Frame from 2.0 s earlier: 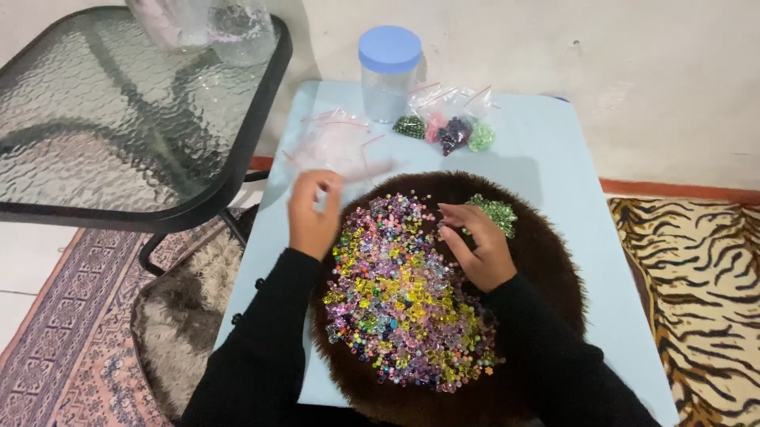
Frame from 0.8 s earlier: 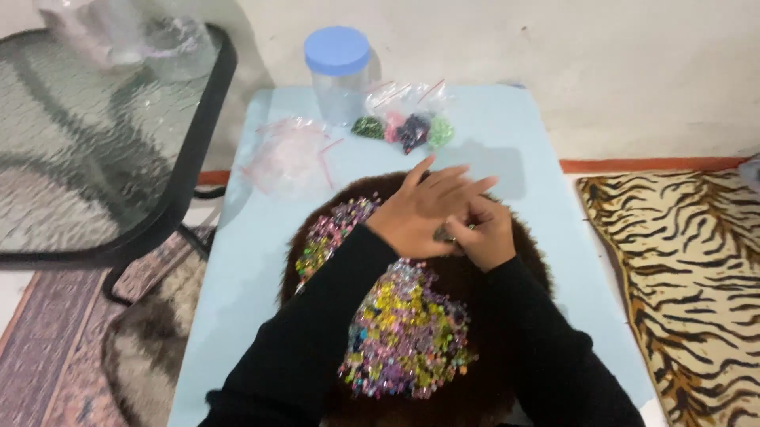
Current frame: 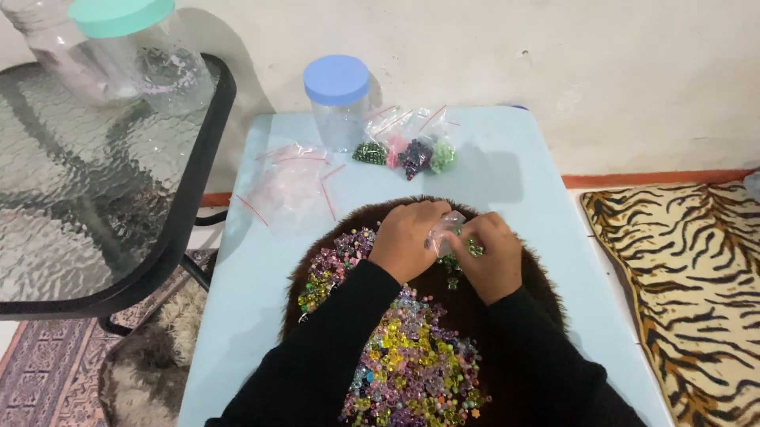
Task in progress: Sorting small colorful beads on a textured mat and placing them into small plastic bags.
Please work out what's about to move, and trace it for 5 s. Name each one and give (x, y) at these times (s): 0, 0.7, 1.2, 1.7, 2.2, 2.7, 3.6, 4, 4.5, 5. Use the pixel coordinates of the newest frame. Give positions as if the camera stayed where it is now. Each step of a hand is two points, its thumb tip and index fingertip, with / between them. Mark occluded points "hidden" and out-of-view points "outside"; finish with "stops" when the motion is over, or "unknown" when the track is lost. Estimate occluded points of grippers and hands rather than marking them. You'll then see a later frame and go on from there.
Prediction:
small clear zip bag: (444, 231) (443, 230) (443, 232) (413, 208) (432, 221) (465, 252) (469, 257) (473, 259) (473, 256) (469, 252)
bunch of light green beads: (463, 255) (463, 255) (463, 255) (448, 253) (455, 249) (501, 229) (504, 240) (490, 254) (481, 259) (468, 261)
left hand: (438, 231)/(447, 208) (432, 224)/(439, 209) (448, 237)/(452, 212) (431, 209)/(411, 192) (445, 229)/(434, 208) (470, 267)/(465, 237) (479, 273)/(473, 241) (479, 276)/(476, 238) stops
right hand: (446, 233)/(462, 240) (442, 242)/(440, 243) (479, 220)/(469, 216) (430, 254)/(436, 245) (433, 241)/(438, 239) (511, 201)/(512, 205) (489, 219)/(491, 219) (496, 222)/(498, 221) (501, 227)/(483, 239) (509, 228)/(503, 209)

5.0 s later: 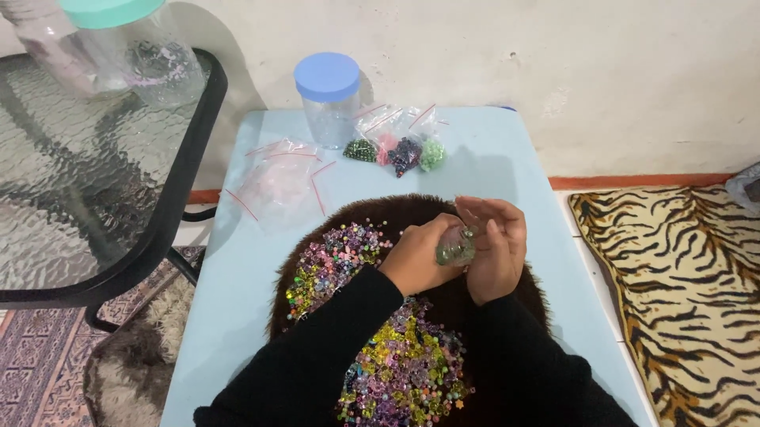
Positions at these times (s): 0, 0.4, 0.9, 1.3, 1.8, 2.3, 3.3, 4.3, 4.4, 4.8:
small clear zip bag: (455, 246) (420, 229) (404, 227) (413, 214) (417, 211) (459, 260) (458, 258) (459, 262) (458, 261) (459, 254)
bunch of light green beads: (452, 253) (421, 245) (404, 240) hidden hidden hidden (453, 265) (457, 266) (456, 265) (458, 255)
left hand: (467, 264)/(460, 227) (443, 209)/(427, 188) (416, 193)/(402, 188) (433, 212)/(411, 195) (430, 220)/(415, 184) (467, 278)/(472, 244) (464, 274)/(467, 234) (470, 278)/(472, 241) (474, 272)/(474, 241) (476, 256)/(480, 229)
right hand: (493, 221)/(488, 203) (495, 205)/(493, 193) (421, 255)/(425, 247) (420, 274)/(427, 252) (434, 241)/(447, 241) (525, 201)/(511, 228) (492, 211)/(482, 231) (506, 206)/(494, 213) (512, 209)/(493, 212) (526, 208)/(505, 211)

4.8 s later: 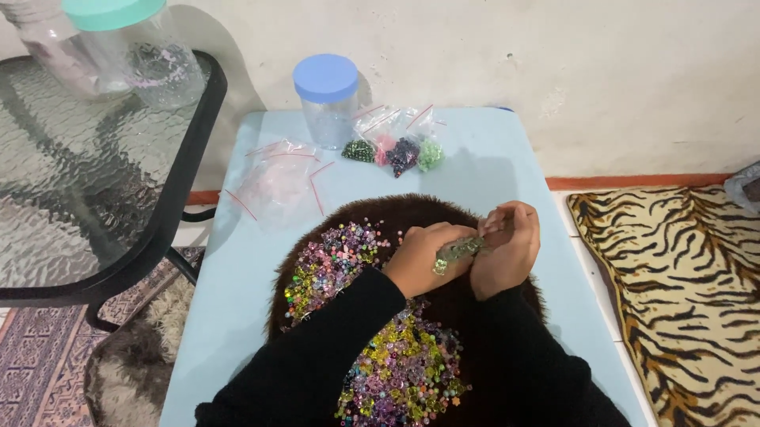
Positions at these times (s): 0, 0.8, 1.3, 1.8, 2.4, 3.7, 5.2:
small clear zip bag: (456, 253) (452, 248) (440, 234) (430, 230) (428, 233) (433, 242) (428, 244)
bunch of light green beads: (455, 254) (451, 249) (436, 240) (431, 251) (423, 256) (433, 259) (423, 261)
left hand: (473, 255)/(476, 229) (470, 257)/(467, 228) (463, 242)/(453, 224) (445, 220)/(442, 196) (449, 228)/(441, 201) (436, 240)/(435, 176) (436, 236)/(437, 176)
right hand: (522, 207)/(501, 210) (508, 218)/(483, 197) (452, 219)/(447, 213) (459, 251)/(465, 237) (495, 202)/(500, 197) (441, 232)/(440, 219) (452, 222)/(447, 221)

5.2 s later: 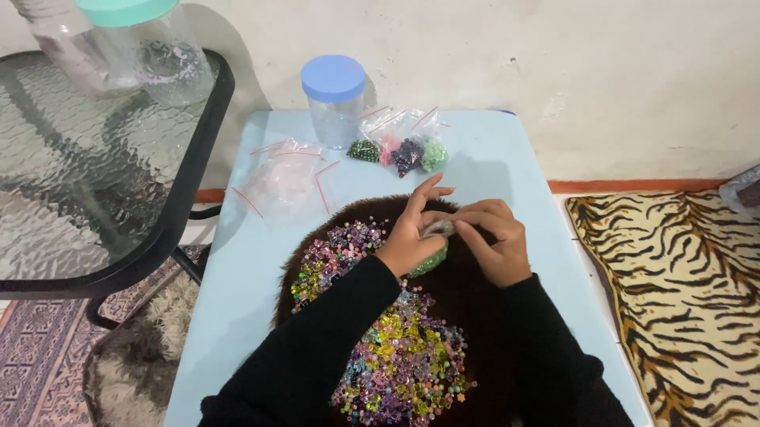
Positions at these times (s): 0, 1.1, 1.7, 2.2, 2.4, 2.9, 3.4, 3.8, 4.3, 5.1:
small clear zip bag: (432, 243) (443, 229) (446, 231) (445, 234) (443, 235) (446, 237) (446, 239) (449, 239) (449, 239) (443, 228)
bunch of light green beads: (427, 260) (439, 239) (442, 240) (443, 242) (441, 244) (444, 245) (446, 245) (448, 245) (447, 245) (439, 237)
left hand: (440, 235)/(442, 176) (434, 201)/(438, 199) (436, 202)/(437, 203) (447, 213)/(447, 210) (446, 212)/(449, 214) (447, 214)/(449, 217) (450, 222)/(453, 226) (454, 222)/(458, 223) (448, 220)/(451, 222) (434, 205)/(440, 210)
right hand: (457, 221)/(452, 220) (473, 211)/(474, 210) (480, 215)/(481, 215) (468, 222)/(468, 215) (466, 223)/(466, 218) (468, 219)/(470, 223) (458, 223)/(464, 227) (470, 219)/(472, 228) (457, 223)/(463, 225) (469, 213)/(468, 211)

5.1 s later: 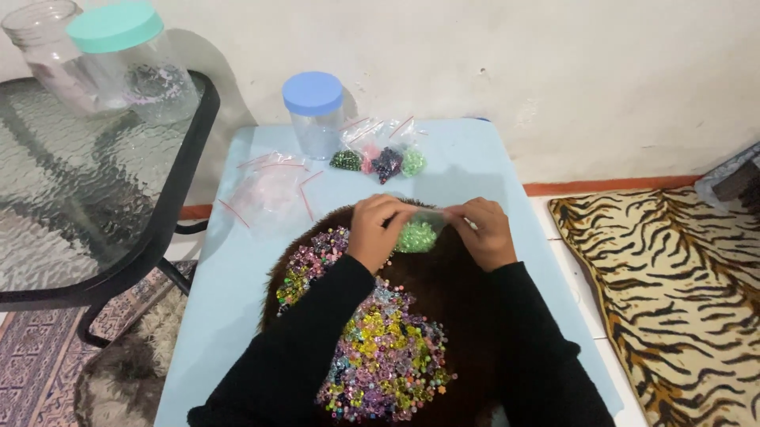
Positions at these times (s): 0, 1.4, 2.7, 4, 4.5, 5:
small clear zip bag: (419, 229) (361, 173) stops
bunch of light green beads: (416, 237) (361, 182) stops
left hand: (410, 207)/(417, 212) (313, 252)/(309, 247) (376, 315)/(377, 310) (360, 282)/(364, 272) (360, 315)/(361, 311) (378, 334)/(377, 324)
right hand: (445, 214)/(444, 212) (395, 280)/(373, 259) (434, 235)/(429, 221) (383, 326)/(376, 317) (391, 299)/(376, 286) (395, 307)/(390, 302)

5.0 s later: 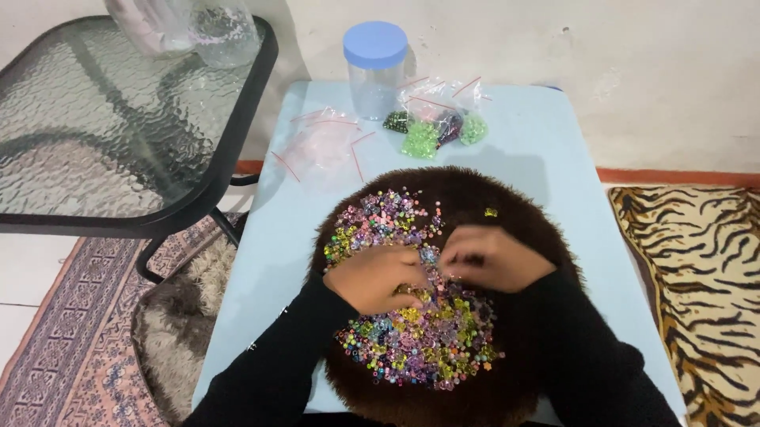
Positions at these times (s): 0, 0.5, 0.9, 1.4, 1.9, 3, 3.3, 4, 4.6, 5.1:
yellow bead: hidden hidden hidden hidden hidden (439, 240) (460, 228) (509, 199) stops
left hand: (424, 299)/(423, 289) (418, 285)/(415, 283) (414, 267)/(425, 258) (422, 273)/(426, 255) (419, 272)/(422, 269) (432, 254)/(426, 246) (426, 317)/(433, 296) (406, 243)/(415, 239) (391, 228)/(406, 219) (392, 238)/(409, 227)
right hand: (443, 274)/(439, 269) (457, 283)/(443, 273) (462, 242)/(459, 227) (447, 237)/(448, 230) (437, 289)/(431, 280) (438, 243)/(438, 231) (500, 207)/(491, 190) (428, 304)/(427, 300) (405, 275)/(402, 269) (436, 240)/(432, 233)

